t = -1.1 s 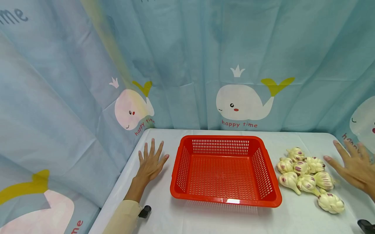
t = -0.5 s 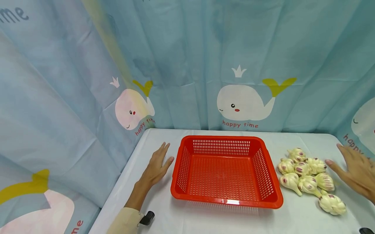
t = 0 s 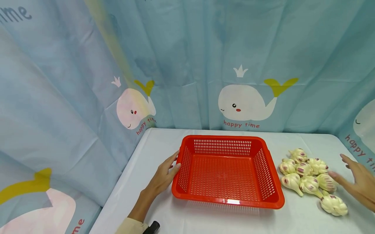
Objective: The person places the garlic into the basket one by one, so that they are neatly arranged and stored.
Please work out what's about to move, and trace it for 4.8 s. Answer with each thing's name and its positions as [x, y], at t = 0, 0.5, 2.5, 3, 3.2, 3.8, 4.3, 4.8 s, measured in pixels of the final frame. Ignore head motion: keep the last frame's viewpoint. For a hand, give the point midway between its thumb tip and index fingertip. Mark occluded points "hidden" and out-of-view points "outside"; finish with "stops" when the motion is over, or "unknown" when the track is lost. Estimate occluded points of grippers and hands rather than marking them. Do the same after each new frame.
white garlic bulb with purple marks: [333, 205] [333, 205] [340, 200] [335, 192] [329, 188] [310, 180] [293, 173] [282, 170]
right hand: [338, 163] [336, 177] [340, 198] [332, 189] [327, 187] [308, 177] [293, 173] [281, 172]

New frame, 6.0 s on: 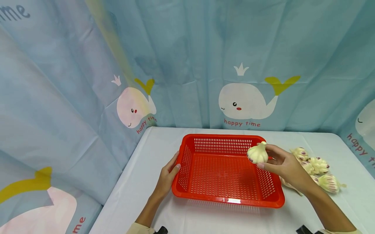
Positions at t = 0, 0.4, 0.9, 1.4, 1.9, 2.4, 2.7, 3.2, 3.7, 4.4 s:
white garlic bulb with purple marks: [258, 153] [247, 146] [237, 140] [228, 138] [223, 140] [215, 146] [211, 150] [207, 152] [203, 154] [197, 155]
right hand: [256, 156] [245, 148] [235, 142] [225, 140] [220, 141] [212, 147] [208, 151] [205, 154] [200, 156] [195, 157]

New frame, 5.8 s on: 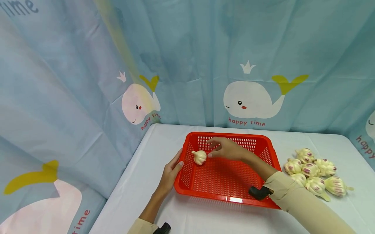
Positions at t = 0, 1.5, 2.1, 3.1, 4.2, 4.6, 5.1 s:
right hand: [203, 150] [244, 159] [263, 161] [301, 171] [343, 177] [342, 182] [339, 184]

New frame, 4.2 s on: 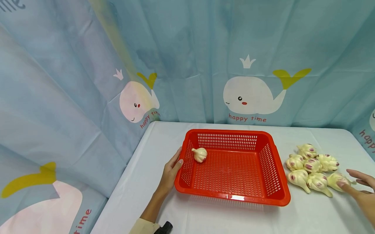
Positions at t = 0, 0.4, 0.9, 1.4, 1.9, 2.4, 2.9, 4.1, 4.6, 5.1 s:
white garlic bulb with purple stripes: [338, 181] [338, 181] [339, 182] [342, 184] [351, 184] [341, 176] [324, 168] [286, 147] [271, 142] [260, 137]
right hand: [346, 173] [345, 178] [342, 180] [344, 181] [349, 176] [337, 167] [320, 162] [282, 147] [266, 141] [255, 136]

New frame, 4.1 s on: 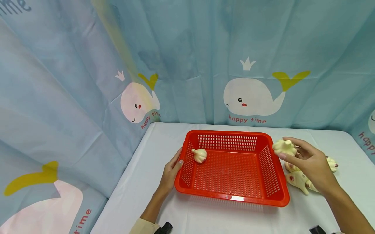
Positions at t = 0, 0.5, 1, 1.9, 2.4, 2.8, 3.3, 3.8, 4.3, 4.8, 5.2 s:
white garlic bulb with purple stripes: [285, 148] [270, 143] [259, 138] [246, 133] [237, 135] [233, 137] [228, 140] [223, 145] [219, 147] [218, 150] [216, 152]
right hand: [281, 148] [266, 142] [254, 137] [241, 132] [232, 134] [229, 136] [225, 140] [219, 145] [216, 147] [214, 150] [213, 153]

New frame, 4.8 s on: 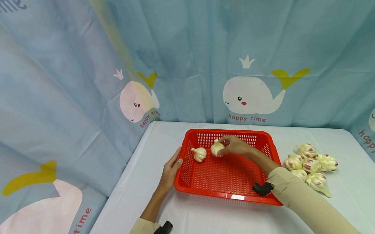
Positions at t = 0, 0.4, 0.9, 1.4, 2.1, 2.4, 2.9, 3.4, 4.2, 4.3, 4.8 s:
right hand: [213, 149] [213, 152] [210, 152] [211, 151] [212, 149] [214, 146] [220, 140] [228, 137] [259, 145] [262, 147] [275, 154]

